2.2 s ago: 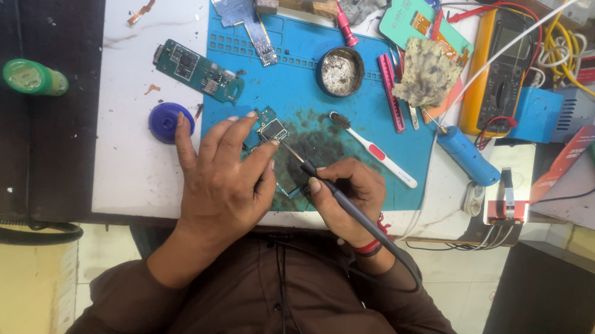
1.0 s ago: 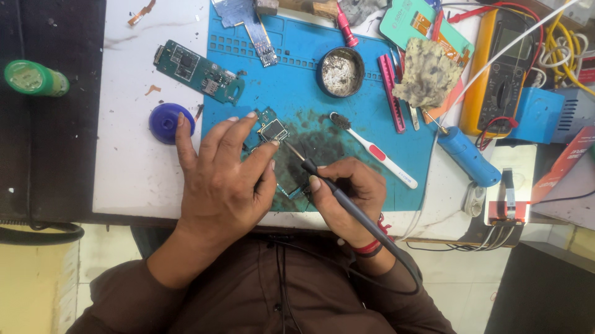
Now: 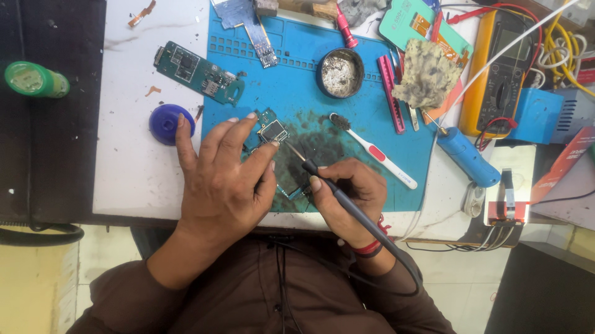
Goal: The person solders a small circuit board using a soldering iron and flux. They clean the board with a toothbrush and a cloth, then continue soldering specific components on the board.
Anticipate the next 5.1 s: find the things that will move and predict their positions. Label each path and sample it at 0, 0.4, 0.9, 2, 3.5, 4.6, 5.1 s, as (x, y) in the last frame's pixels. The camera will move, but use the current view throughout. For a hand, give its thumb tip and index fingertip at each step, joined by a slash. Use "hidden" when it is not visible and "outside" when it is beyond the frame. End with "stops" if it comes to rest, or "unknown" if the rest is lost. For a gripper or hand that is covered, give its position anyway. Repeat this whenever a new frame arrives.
grey soldering iron: (339, 196) (341, 197) (340, 193) (340, 194) (342, 217) (342, 212) (338, 208)
right hand: (315, 178)/(322, 173) (316, 177)/(323, 172) (317, 176)/(324, 172) (316, 175)/(323, 172) (324, 198)/(323, 188) (316, 189)/(326, 185) (312, 186)/(322, 182)

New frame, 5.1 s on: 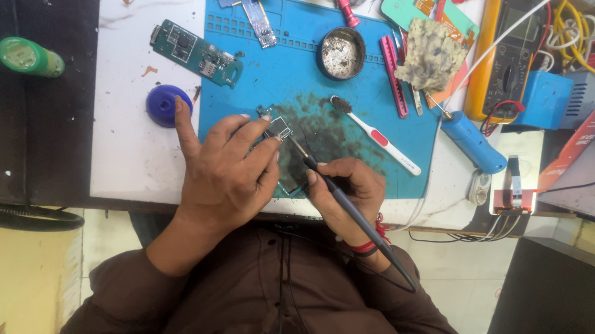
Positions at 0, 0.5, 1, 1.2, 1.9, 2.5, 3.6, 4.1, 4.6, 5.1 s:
grey soldering iron: (338, 195) (338, 194) (338, 195) (339, 196) (336, 196) (335, 199) (346, 196) (370, 124) (367, 118) (369, 173)
right hand: (312, 173)/(322, 169) (313, 174)/(321, 170) (313, 174)/(322, 171) (314, 174)/(324, 170) (311, 174)/(321, 171) (310, 177)/(319, 172) (320, 174)/(329, 167) (345, 100)/(359, 93) (343, 88)/(355, 83) (344, 150)/(354, 142)

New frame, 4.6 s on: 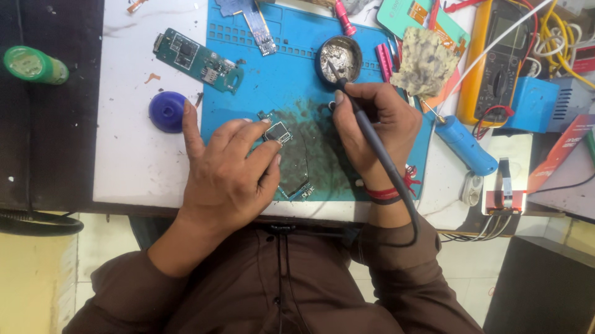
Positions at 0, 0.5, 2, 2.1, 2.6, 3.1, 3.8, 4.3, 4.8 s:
grey soldering iron: (363, 121) (366, 173) (335, 202) (333, 202) (334, 202) (334, 202) (336, 201) stops
right hand: (341, 93)/(352, 88) (342, 151)/(352, 144) (311, 181)/(320, 175) (311, 182)/(319, 176) (310, 183)/(319, 176) (310, 182)/(320, 177) (311, 180)/(321, 175) (314, 179)/(322, 175) (316, 178)/(325, 176)

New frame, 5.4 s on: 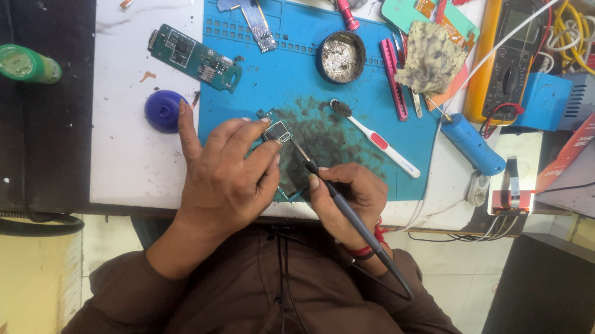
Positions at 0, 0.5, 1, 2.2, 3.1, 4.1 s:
grey soldering iron: (339, 200) (339, 200) (339, 200) (336, 203) (335, 201) (360, 200)
left hand: (276, 158)/(274, 144) (276, 157)/(275, 144) (276, 158)/(275, 143) (276, 159)/(274, 144) (277, 158)/(275, 143) (269, 141)/(286, 118)
right hand: (317, 176)/(324, 176) (316, 176)/(325, 175) (316, 175)/(324, 174) (312, 181)/(322, 178) (311, 182)/(320, 177) (337, 174)/(344, 170)

